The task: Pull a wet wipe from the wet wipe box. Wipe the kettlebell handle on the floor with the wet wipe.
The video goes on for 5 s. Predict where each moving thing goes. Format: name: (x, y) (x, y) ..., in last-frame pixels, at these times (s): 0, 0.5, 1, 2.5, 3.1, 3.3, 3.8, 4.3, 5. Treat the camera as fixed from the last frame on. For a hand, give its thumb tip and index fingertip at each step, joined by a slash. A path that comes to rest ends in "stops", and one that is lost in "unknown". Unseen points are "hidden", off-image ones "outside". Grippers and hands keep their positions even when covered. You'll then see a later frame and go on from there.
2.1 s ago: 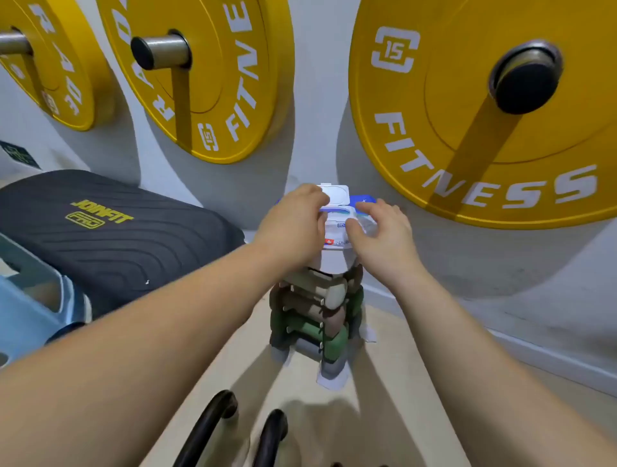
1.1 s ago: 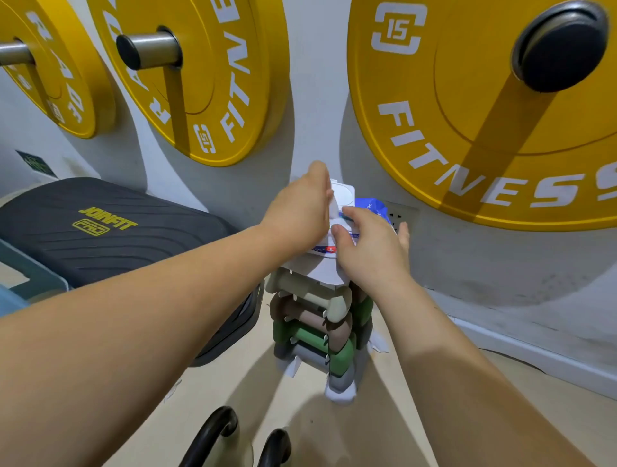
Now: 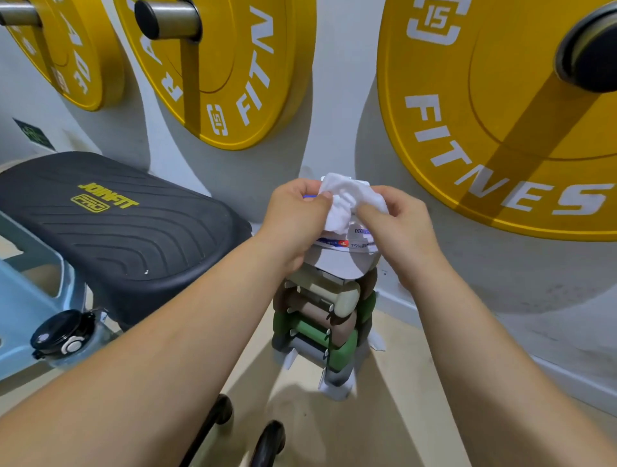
white wet wipe: (345, 200) (375, 200) (373, 203) (363, 214) (347, 204) (318, 206) (290, 248) (184, 409) (187, 435)
left hand: (327, 194)/(334, 190) (349, 164)/(343, 166) (352, 184)/(365, 190) (343, 152)/(338, 172) (325, 156)/(328, 180) (275, 135)/(283, 155) (294, 183)/(300, 207) (201, 340)/(211, 358) (191, 433)/(197, 444)
right hand: (362, 205)/(350, 199) (385, 171)/(380, 176) (376, 173)/(376, 170) (378, 173)/(361, 178) (418, 185)/(428, 169) (430, 184)/(437, 166) (354, 176)/(355, 165) (210, 380)/(218, 395) (222, 406)/(213, 400)

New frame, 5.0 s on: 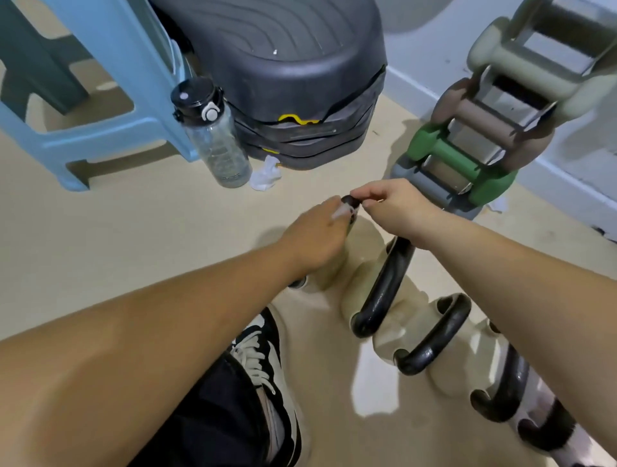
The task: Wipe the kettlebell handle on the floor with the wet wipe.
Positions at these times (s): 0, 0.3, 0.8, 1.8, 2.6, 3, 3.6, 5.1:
white wet wipe: (341, 211) (334, 243) (342, 242) (354, 230) (338, 238) (313, 260) (335, 224) hidden
left hand: (349, 208)/(347, 223) (328, 219)/(332, 223) (359, 198)/(350, 200) (356, 190)/(347, 208) (323, 203)/(324, 225) (314, 277)/(296, 243) (339, 227)/(325, 223) (349, 207)/(345, 204)
right hand: (365, 201)/(351, 196) (373, 208)/(350, 196) (370, 197)/(360, 196) (369, 186)/(352, 208) (343, 203)/(354, 213) (338, 208)/(345, 203) (333, 208)/(342, 196) (393, 185)/(386, 192)

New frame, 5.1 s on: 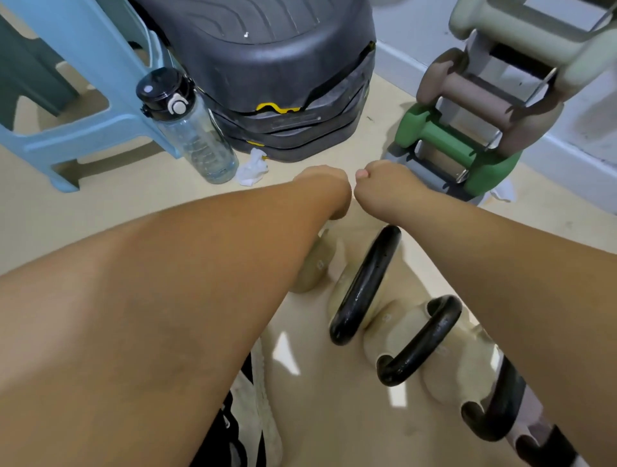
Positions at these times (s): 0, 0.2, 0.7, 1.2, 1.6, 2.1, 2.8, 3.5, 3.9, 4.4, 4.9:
white wet wipe: hidden (343, 200) (328, 216) (332, 206) (306, 229) (302, 238) (295, 252) (276, 288) (316, 219) (329, 206) (314, 230)
left hand: (328, 201)/(326, 198) (329, 210)/(329, 189) (317, 212)/(309, 180) (325, 214)/(326, 192) (304, 237)/(287, 214) (318, 220)/(308, 193) (289, 252)/(278, 245) (279, 290)/(256, 263) (303, 238)/(295, 198) (321, 216)/(308, 168) (306, 241)/(301, 197)
right hand: (371, 176)/(367, 184) (365, 186)/(363, 202) (347, 195)/(333, 199) (357, 187)/(350, 186) (343, 211)/(324, 185) (339, 209)/(321, 200) (310, 209)/(310, 200) (303, 206)/(302, 189) (323, 205)/(301, 193) (335, 182)/(332, 187) (349, 197)/(335, 187)

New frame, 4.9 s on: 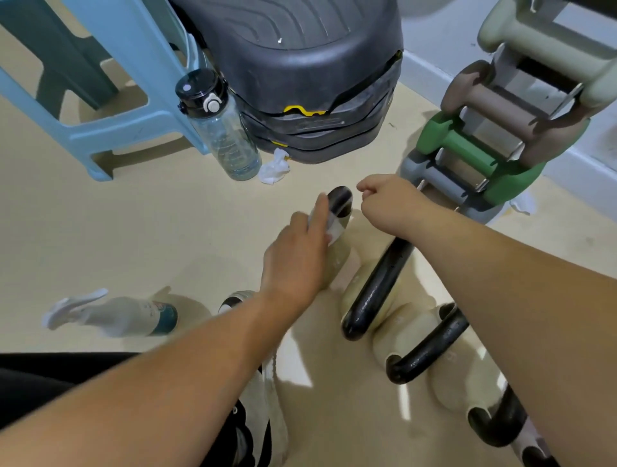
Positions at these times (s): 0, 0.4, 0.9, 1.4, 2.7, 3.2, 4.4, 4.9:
white wet wipe: (333, 227) (346, 203) (328, 218) (342, 194) (317, 239) (301, 271) hidden (315, 243)
left hand: (325, 238)/(322, 195) (331, 213)/(326, 177) (325, 234)/(319, 199) (336, 203)/(329, 197) (305, 205)/(316, 225) (298, 266)/(299, 254) (343, 210)/(346, 201) (311, 257)/(301, 212)
right hand: (369, 198)/(355, 188) (368, 202)/(347, 202) (361, 192)/(353, 186) (348, 194)/(341, 198) (321, 198)/(331, 188) (309, 224)/(307, 206) (393, 156)/(385, 186) (351, 196)/(349, 216)

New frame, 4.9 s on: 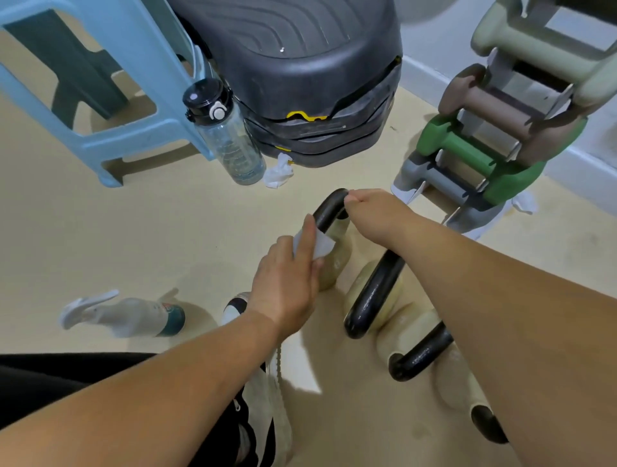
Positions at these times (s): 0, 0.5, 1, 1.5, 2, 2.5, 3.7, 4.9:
white wet wipe: (317, 244) (359, 202) (324, 235) (340, 199) (344, 223) hidden (307, 214) (308, 202)
left hand: (314, 257)/(303, 213) (348, 203)/(351, 195) (318, 235)/(307, 201) (337, 205)/(328, 191) (352, 191)/(345, 212) (311, 240)/(300, 228) (314, 178)/(297, 165) (291, 179)/(288, 188)
right hand: (351, 197)/(350, 217) (370, 191)/(372, 212) (343, 197)/(337, 191) (355, 185)/(344, 200) (360, 182)/(358, 194) (335, 198)/(333, 200) (322, 175)/(316, 191) (345, 165)/(341, 178)

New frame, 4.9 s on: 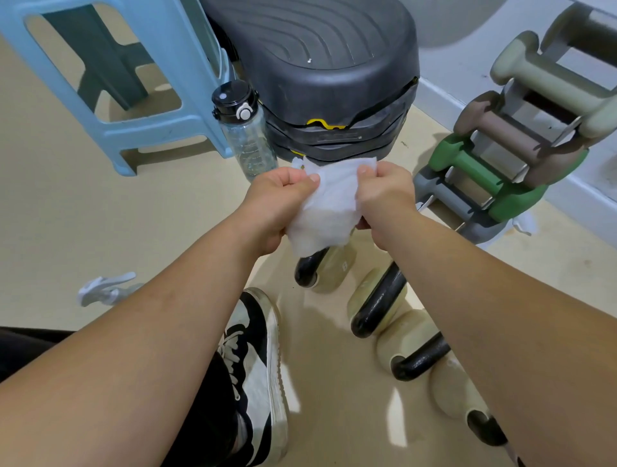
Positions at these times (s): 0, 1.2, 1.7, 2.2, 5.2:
white wet wipe: (328, 204) hidden hidden (368, 252) (402, 244)
left hand: (314, 181)/(311, 189) (336, 248)/(332, 211) (353, 211)/(352, 198) (427, 290)/(417, 262) (419, 239)/(407, 275)
right hand: (365, 173)/(359, 184) (365, 192)/(362, 199) (399, 191)/(397, 216) (440, 233)/(427, 244) (428, 241)/(424, 257)

